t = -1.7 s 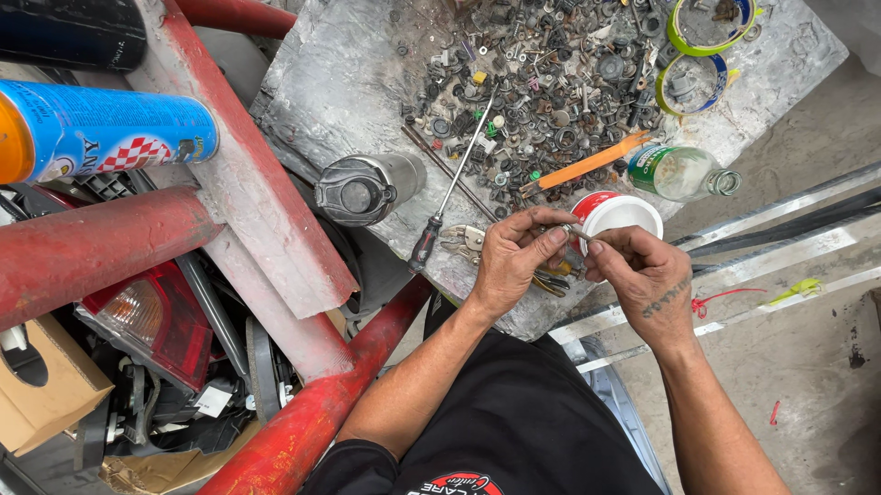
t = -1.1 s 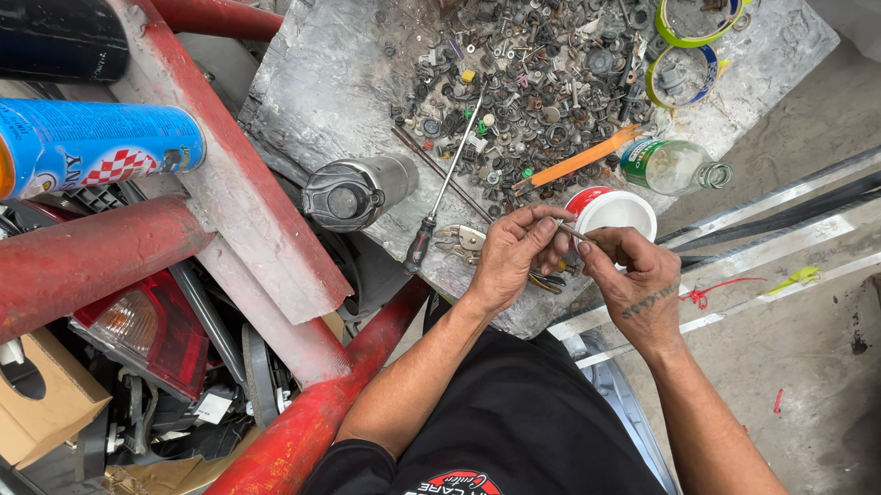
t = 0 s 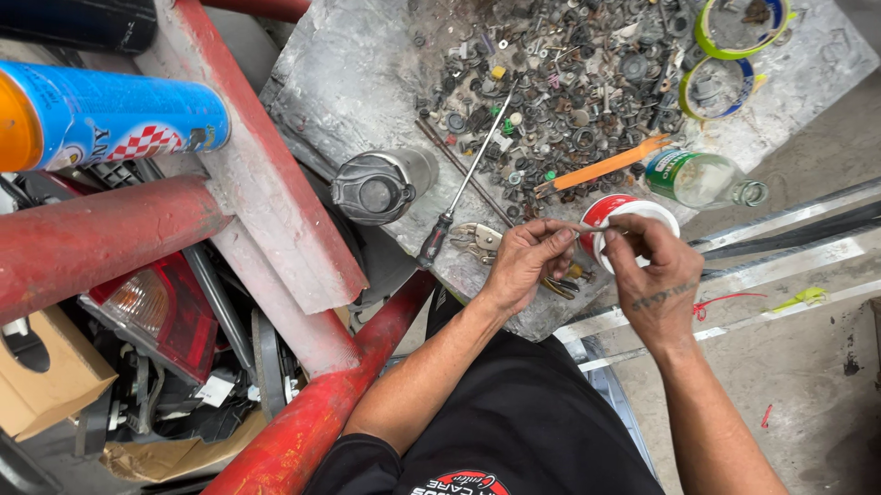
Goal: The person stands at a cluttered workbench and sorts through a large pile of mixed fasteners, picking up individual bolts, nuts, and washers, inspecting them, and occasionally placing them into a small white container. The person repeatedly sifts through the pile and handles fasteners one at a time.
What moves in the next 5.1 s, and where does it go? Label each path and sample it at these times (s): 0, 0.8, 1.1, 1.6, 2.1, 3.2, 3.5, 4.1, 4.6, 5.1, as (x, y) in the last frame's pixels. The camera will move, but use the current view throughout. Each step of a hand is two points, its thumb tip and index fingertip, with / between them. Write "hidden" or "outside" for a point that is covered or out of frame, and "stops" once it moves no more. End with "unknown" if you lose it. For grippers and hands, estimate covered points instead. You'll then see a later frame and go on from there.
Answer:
small silver nut: (574, 234) (553, 225) (545, 223) (511, 217) (510, 219) (504, 215) (509, 216) (498, 215) stops
small silver nut: hidden hidden (546, 244) hidden hidden (501, 234) (505, 237) hidden hidden hidden
orange plastic pry tool: (603, 166) (603, 166) (603, 166) (603, 166) (602, 151) stops
left hand: (567, 233)/(582, 230) (543, 218)/(564, 218) (537, 214)/(556, 211) (504, 212)/(518, 209) (500, 216)/(514, 213) (496, 207)/(509, 202) (501, 210)/(515, 204) (490, 206)/(503, 202) stops
right hand: (611, 233)/(616, 222) (596, 221)/(594, 204) (596, 187)/(591, 171) (579, 178)/(574, 156) (565, 156)/(562, 140) (580, 196)/(577, 183) (586, 198)/(579, 187) (577, 203)/(570, 199) (568, 208)/(559, 198) (534, 189)/(539, 192)

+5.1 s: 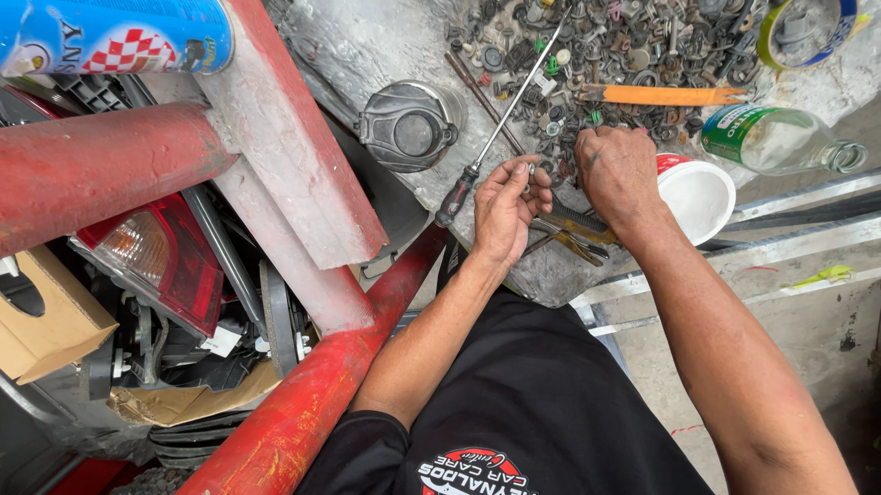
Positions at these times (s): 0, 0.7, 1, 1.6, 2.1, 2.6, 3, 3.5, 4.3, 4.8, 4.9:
small metal bolt: hidden hidden hidden (612, 200) (628, 203) (636, 198) (641, 206) (646, 212) (642, 218) (660, 214) (658, 222)
small silver nut: (531, 168) (534, 170) (559, 181) (600, 201) (616, 204) (622, 197) (624, 201) (629, 207) (620, 210) (604, 190) (603, 189)
small silver nut: hidden (531, 188) hidden hidden hidden hidden hidden hidden hidden (595, 215) (598, 214)
left hand: (524, 156)/(540, 150) (524, 158)/(547, 151) (548, 173)/(564, 169) (589, 201)/(601, 196) (608, 204)/(614, 200) (610, 197)/(624, 190) (612, 203)/(626, 192) (616, 209)/(628, 195) (604, 207)/(627, 202) (590, 187)/(610, 182) (592, 186)/(611, 182)
right hand: (574, 139)/(579, 143) (572, 143)/(588, 137) (621, 187)/(631, 172) (614, 210)/(624, 193) (628, 214)/(642, 202) (643, 211)/(656, 197) (650, 219)/(662, 206) (651, 224)/(664, 212) (650, 230)/(664, 217) (665, 226)/(680, 215) (664, 228)/(674, 222)

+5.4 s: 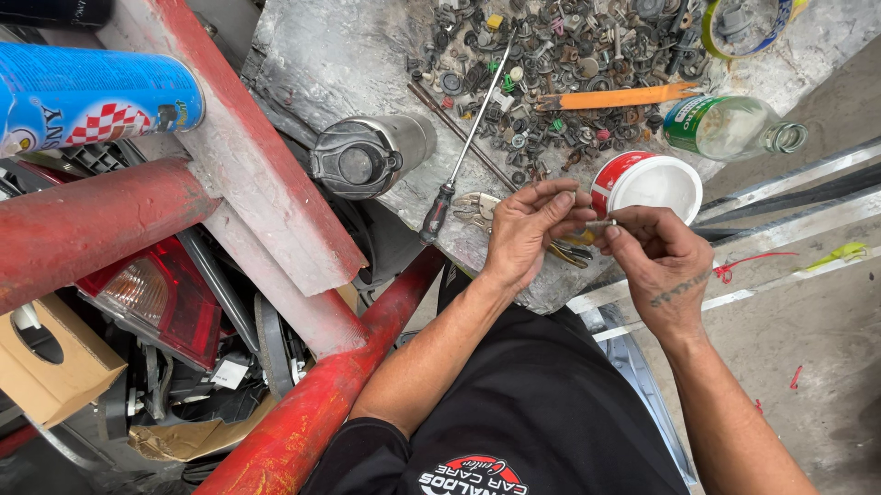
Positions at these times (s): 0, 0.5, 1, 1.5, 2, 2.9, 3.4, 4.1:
small metal bolt: (600, 223) (600, 218) (599, 217) (592, 227) (582, 241) (610, 252) (606, 251) (596, 260)
small silver nut: hidden hidden hidden hidden (554, 232) (597, 247) (595, 248) (581, 255)
small silver nut: (567, 198) (566, 180) (543, 176) hidden hidden hidden hidden hidden
left hand: (564, 195)/(578, 183) (548, 205)/(568, 167) (529, 192)/(534, 162) (556, 221)/(575, 210) (557, 234)/(579, 218) (592, 251)/(600, 240) (589, 255)/(596, 241) (568, 256)/(583, 245)
right hand: (612, 227)/(614, 215) (613, 223)/(613, 212) (610, 224)/(611, 214) (602, 234)/(607, 223) (592, 248)/(593, 236) (620, 259)/(617, 247) (614, 258)/(617, 247) (606, 269)/(612, 257)

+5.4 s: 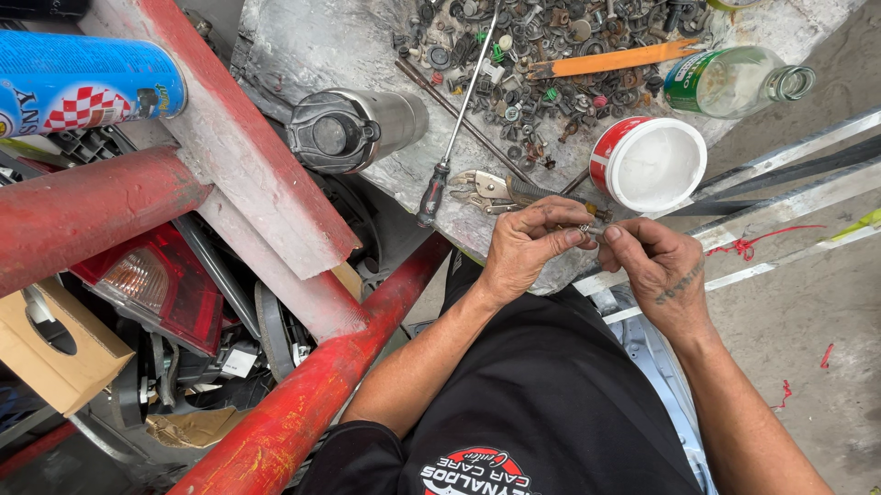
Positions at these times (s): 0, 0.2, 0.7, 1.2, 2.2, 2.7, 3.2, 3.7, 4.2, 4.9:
small metal bolt: (596, 231) (596, 228) (602, 226) (619, 226) (619, 221) (621, 222) (623, 221) (626, 218) (621, 213) (613, 222)
small silver nut: (584, 230) (586, 227) (595, 220) (611, 220) (608, 218) (605, 218) (600, 219) (596, 207) (596, 211) (599, 221)
left hand: (579, 237)/(587, 220) (579, 232)/(586, 215) (586, 225)/(595, 209) (602, 227)/(609, 203) (600, 227)/(610, 209) (599, 221)/(613, 210) (590, 213)/(602, 216) (577, 208)/(587, 206) (580, 216)/(599, 203) (585, 225)/(598, 213)
right hand: (611, 232)/(603, 238) (614, 231)/(603, 238) (608, 237)/(615, 234) (630, 233)/(624, 231) (626, 230)/(639, 222) (624, 232)/(640, 219) (639, 227)/(644, 215) (637, 225)/(647, 214) (631, 221)/(644, 208) (623, 232)/(633, 215)

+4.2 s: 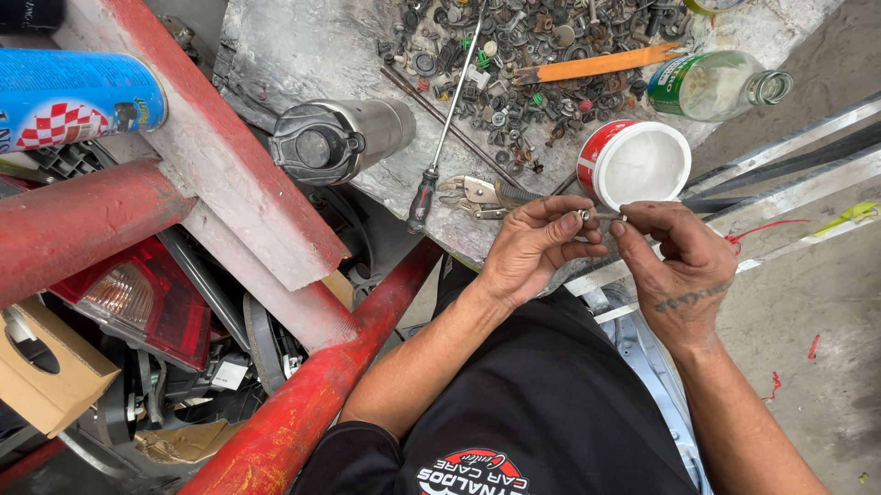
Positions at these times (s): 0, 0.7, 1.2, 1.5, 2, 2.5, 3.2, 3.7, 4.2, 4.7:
small metal bolt: (608, 216) (600, 225) (598, 229) (598, 228) (601, 231) (611, 226) (610, 231) (605, 233) (599, 235) (590, 241)
small silver nut: (584, 214) (587, 224) (588, 227) (588, 228) (593, 227) (595, 223) (596, 230) (590, 230) (587, 232) (582, 238)
left hand: (568, 219)/(586, 206) (573, 228)/(586, 216) (578, 235)/(586, 220) (579, 235)/(586, 221) (582, 233)/(590, 220) (587, 230)/(595, 214) (590, 240)/(597, 219) (581, 237)/(589, 219) (579, 239)/(586, 223) (574, 238)/(585, 226)
right hand: (618, 224)/(630, 210) (610, 235)/(620, 218) (607, 235)/(616, 225) (608, 232)/(618, 229) (613, 226)/(621, 241) (636, 219)/(615, 230) (631, 233)/(624, 225) (610, 243)/(620, 227) (606, 249)/(614, 231) (598, 253)/(607, 237)

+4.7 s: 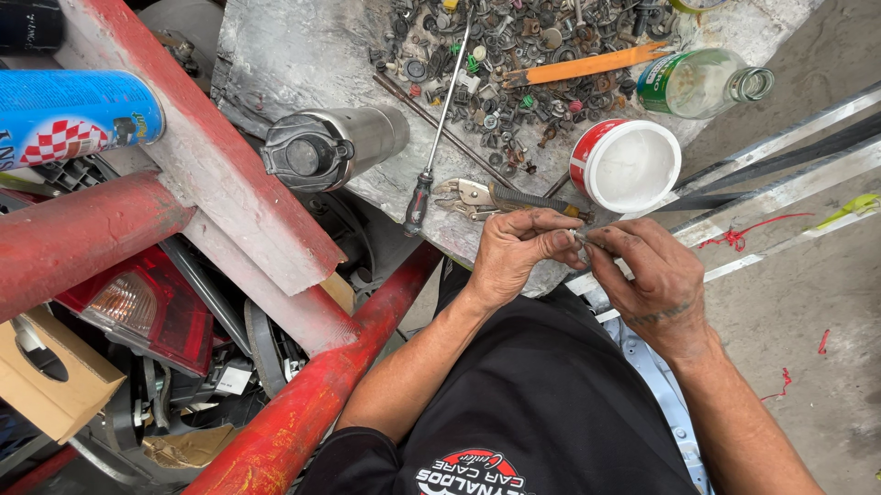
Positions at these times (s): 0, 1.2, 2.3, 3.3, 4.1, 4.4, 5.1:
right hand: (590, 251)/(598, 235) (586, 247)/(586, 246) (596, 250)/(598, 235) (604, 240)/(604, 229) (601, 248)/(610, 230) (599, 248)/(608, 230) (588, 258)/(598, 242)

